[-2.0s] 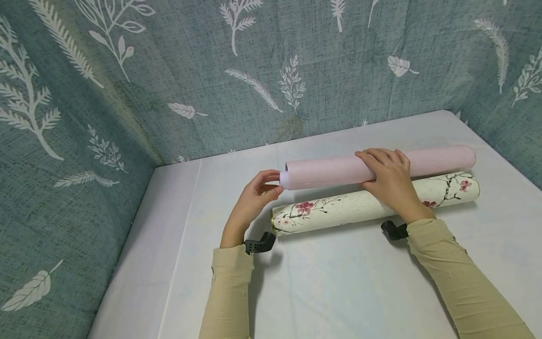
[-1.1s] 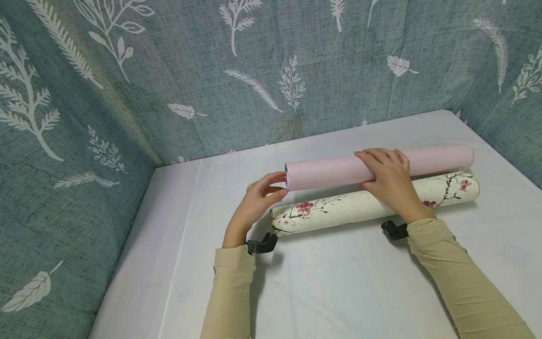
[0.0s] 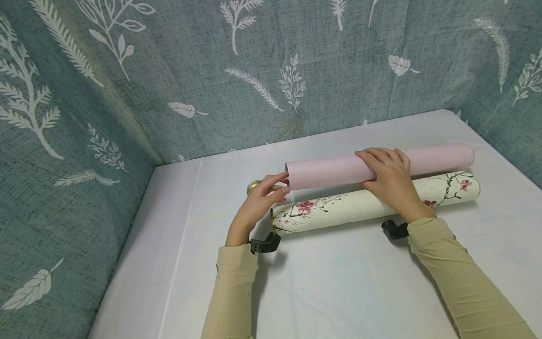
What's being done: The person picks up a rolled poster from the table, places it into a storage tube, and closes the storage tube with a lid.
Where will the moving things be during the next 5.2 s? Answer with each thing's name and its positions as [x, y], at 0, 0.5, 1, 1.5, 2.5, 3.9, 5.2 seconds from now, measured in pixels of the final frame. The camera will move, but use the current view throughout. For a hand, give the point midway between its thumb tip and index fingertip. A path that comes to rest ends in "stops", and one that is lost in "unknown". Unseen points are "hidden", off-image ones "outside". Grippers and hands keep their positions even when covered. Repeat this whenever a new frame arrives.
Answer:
round gold lid: [256, 188] [256, 188] [256, 188] [256, 188] [259, 189] [263, 193] [265, 201]
left hand: [282, 181] [277, 179] [259, 173] [251, 175] [253, 187] [262, 197] [261, 197]

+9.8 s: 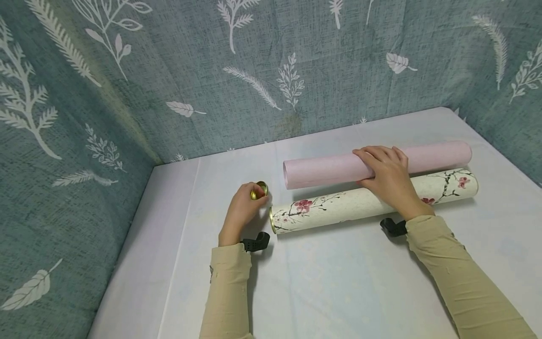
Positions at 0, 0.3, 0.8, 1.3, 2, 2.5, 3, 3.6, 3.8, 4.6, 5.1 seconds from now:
round gold lid: [259, 191] [258, 189] [258, 186] [260, 182] [267, 177] [270, 175] [280, 174] stops
left hand: [258, 196] [254, 185] [256, 181] [256, 177] [263, 173] [266, 170] [274, 170] [277, 171] stops

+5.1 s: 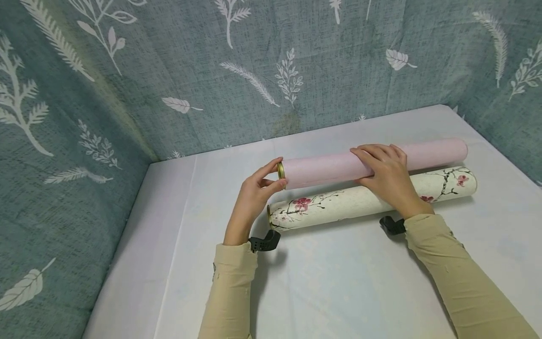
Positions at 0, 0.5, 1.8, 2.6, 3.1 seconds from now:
pink storage tube: [374, 163] [374, 163] [355, 162] [343, 165] [341, 167]
round gold lid: [281, 174] [282, 175] [264, 174] [254, 180] [255, 184]
left hand: [277, 169] [278, 169] [263, 182] [253, 185] [254, 189]

